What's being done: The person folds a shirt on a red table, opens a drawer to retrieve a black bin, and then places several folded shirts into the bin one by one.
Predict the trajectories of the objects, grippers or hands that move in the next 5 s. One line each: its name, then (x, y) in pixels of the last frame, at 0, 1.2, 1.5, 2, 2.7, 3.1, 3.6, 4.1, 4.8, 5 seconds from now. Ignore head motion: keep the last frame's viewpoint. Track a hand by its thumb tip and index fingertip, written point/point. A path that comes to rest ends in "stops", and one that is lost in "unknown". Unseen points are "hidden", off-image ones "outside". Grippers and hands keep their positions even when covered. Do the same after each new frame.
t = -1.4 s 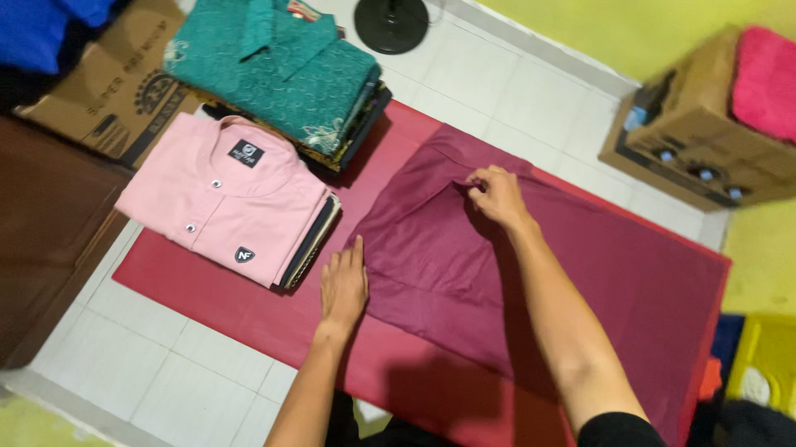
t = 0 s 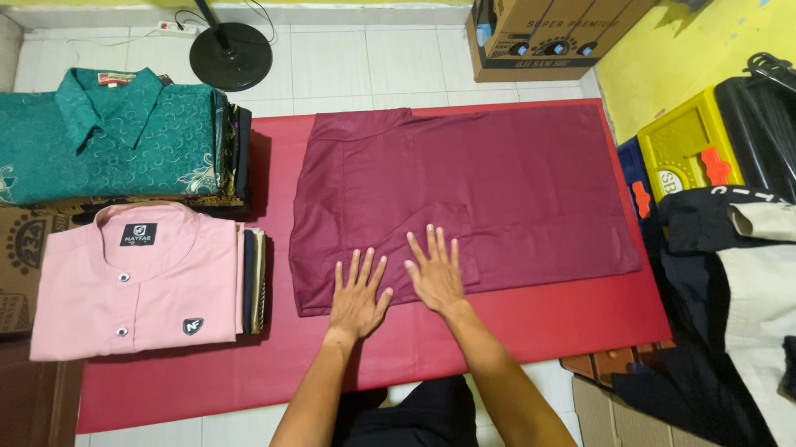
maroon button-up shirt: (460, 205) (436, 213) (436, 218) (443, 248) (441, 261) (441, 261) (460, 254) (454, 278) (462, 283) (454, 282)
left hand: (390, 290)/(382, 256) (305, 302)/(281, 308) (306, 309)/(291, 307) (315, 358)/(296, 357) (445, 186)/(434, 166) (371, 173)/(353, 153) (334, 141)/(326, 145) (325, 221)/(325, 210) (347, 287)/(330, 279) (336, 272)/(304, 281)
right hand: (407, 265)/(412, 234) (606, 258)/(618, 261) (614, 260)/(621, 263) (627, 296)/(637, 297) (448, 200)/(450, 174) (538, 164)/(546, 141) (568, 146)/(571, 142) (604, 222)/(606, 214) (619, 266)/(616, 248) (562, 250)/(558, 234)

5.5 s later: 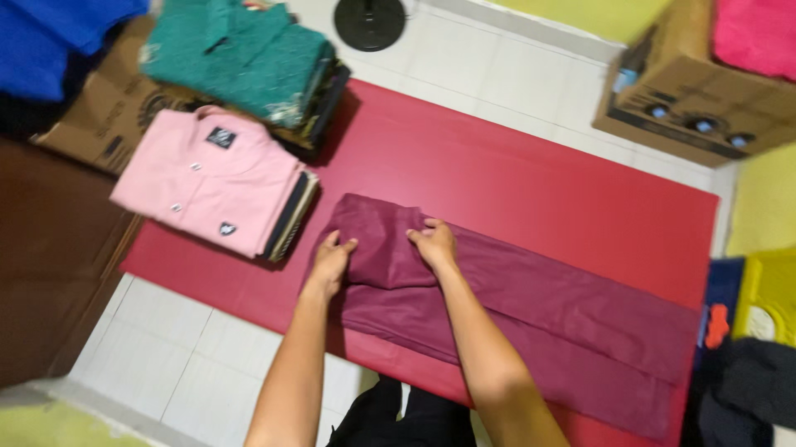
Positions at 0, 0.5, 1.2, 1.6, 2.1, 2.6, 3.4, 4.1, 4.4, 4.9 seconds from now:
left hand: (357, 240)/(346, 231) (352, 305)/(374, 300) (427, 244)/(419, 216) (430, 253)/(419, 219) (526, 287)/(520, 252) (529, 276)/(524, 245) (405, 291)/(395, 261) (370, 341)/(359, 306) (351, 354)/(341, 338) (353, 355)/(338, 341)
right hand: (411, 233)/(428, 222) (436, 299)/(436, 289) (439, 258)/(458, 229) (564, 296)/(593, 272) (571, 299)/(585, 272) (645, 333)/(671, 309) (438, 281)/(433, 254) (405, 338)/(417, 303) (430, 356)/(442, 327) (435, 367)/(437, 349)

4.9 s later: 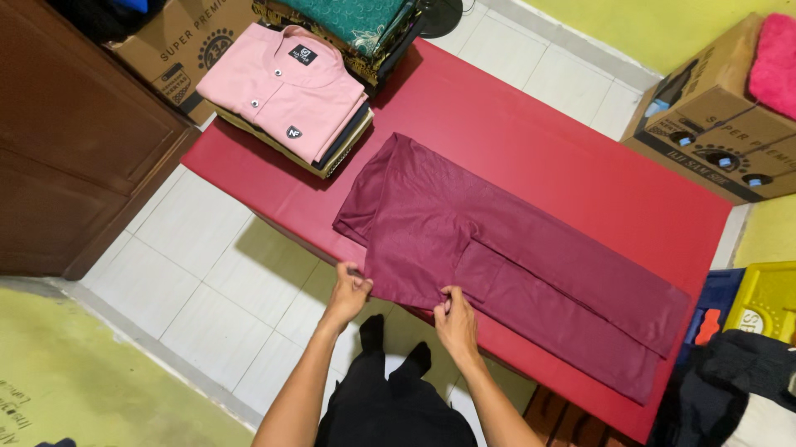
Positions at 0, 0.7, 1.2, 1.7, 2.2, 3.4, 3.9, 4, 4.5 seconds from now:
left hand: (368, 282)/(356, 269) (437, 202)/(441, 193) (521, 214)/(521, 207) (453, 189)/(451, 174) (432, 163)/(433, 152) (457, 238)/(472, 194) (648, 314)/(658, 318) (660, 321)/(677, 327) (668, 320)/(659, 317)
right hand: (441, 305)/(446, 291) (456, 270)/(462, 267) (483, 268)/(489, 274) (497, 260)/(506, 270) (496, 257)/(506, 268) (502, 254)/(537, 248) (636, 349)/(679, 369) (635, 350)/(677, 370) (655, 352)/(655, 361)

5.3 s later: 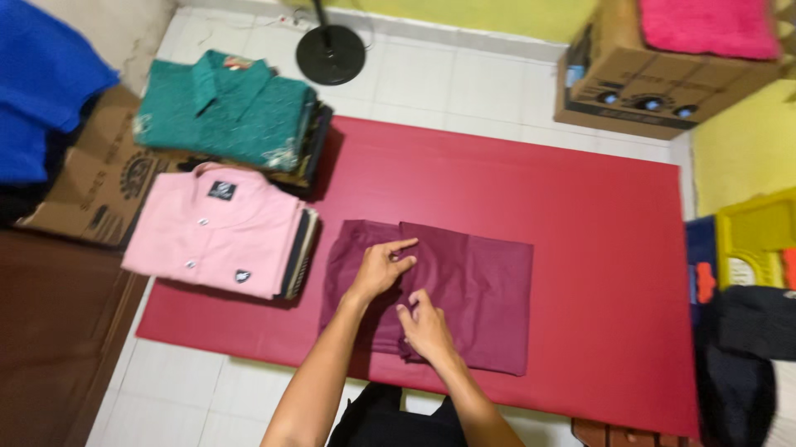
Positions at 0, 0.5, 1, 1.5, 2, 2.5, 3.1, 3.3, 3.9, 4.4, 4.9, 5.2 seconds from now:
maroon button-up shirt: (433, 296) (422, 292) (417, 284) (417, 284) (409, 291) (390, 292) (368, 283) (359, 285) (366, 283) (424, 249) (424, 303) (427, 305)
left hand: (412, 262)/(413, 241) (349, 253)/(356, 232) (388, 281)/(378, 250) (387, 301)/(382, 269) (513, 269)/(489, 272) (448, 237)/(439, 243) (338, 237)/(336, 225) (353, 245)/(358, 222) (373, 247)/(384, 214) (387, 211)/(393, 203) (359, 305)/(367, 301) (368, 260)/(360, 257)
right hand: (401, 306)/(412, 302) (351, 315)/(355, 301) (477, 273)/(498, 252) (462, 325)/(480, 296) (482, 321)/(494, 317) (435, 315)/(448, 294) (338, 311)/(343, 292) (355, 295)/(368, 270) (383, 304)/(417, 287) (454, 285)/(465, 272) (462, 350)/(455, 331) (487, 270)/(498, 267)

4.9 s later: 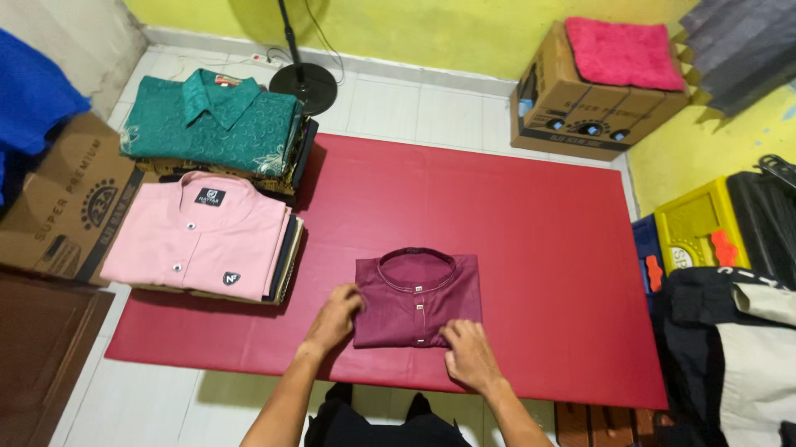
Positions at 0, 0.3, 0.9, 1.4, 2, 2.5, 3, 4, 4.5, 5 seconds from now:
maroon button-up shirt: (417, 299) (419, 303) (419, 300) (428, 293) (255, 216) (215, 228) (205, 228) (205, 228) (205, 228) hidden
left hand: (352, 306)/(360, 301) (361, 262)/(352, 260) (361, 293)/(348, 296) (389, 297)/(383, 294) (197, 212)/(185, 171) (162, 227)/(158, 197) (181, 216)/(173, 190) (208, 234)/(189, 186) (302, 227)/(304, 183) (679, 446)/(706, 422)
right hand: (455, 345)/(447, 327) (473, 269)/(482, 268) (466, 311)/(483, 301) (459, 297)/(460, 288) (319, 231)/(325, 212) (280, 233)/(299, 218) (235, 225)/(259, 196) (220, 230)/(260, 197) (334, 259)/(376, 226) outside

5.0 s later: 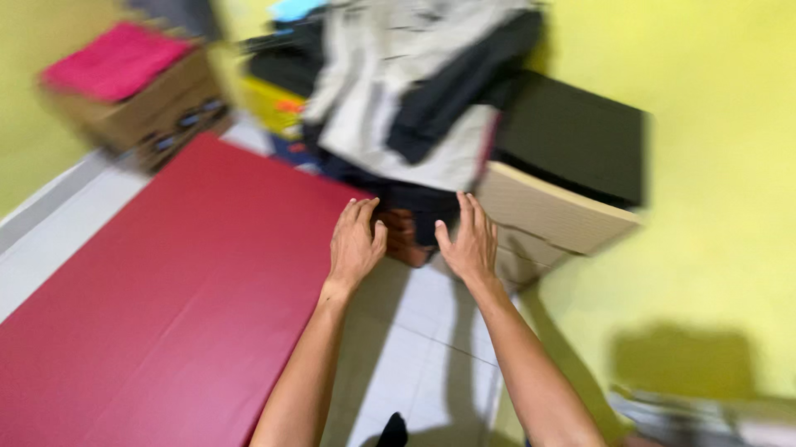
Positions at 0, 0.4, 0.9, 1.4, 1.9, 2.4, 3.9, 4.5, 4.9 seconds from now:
black drawer bin with beige front: (553, 209) (553, 209) (582, 242) (576, 248) (578, 252) (577, 249) (565, 264) (544, 285) (565, 279)
left hand: (379, 220)/(374, 198) (555, 195)/(547, 178) (570, 183)/(548, 169) (557, 184)/(543, 174) (556, 188)/(538, 178) (555, 187)/(543, 176) (546, 193)/(535, 191) (525, 223)/(517, 220) (542, 202)/(533, 200)
right hand: (440, 224)/(463, 191) (609, 231)/(649, 221) (702, 233)/(732, 237) (714, 238)/(724, 252) (717, 242)/(716, 258) (712, 257)/(726, 252) (690, 247)/(695, 259) (665, 285)/(662, 302) (699, 262)/(696, 280)

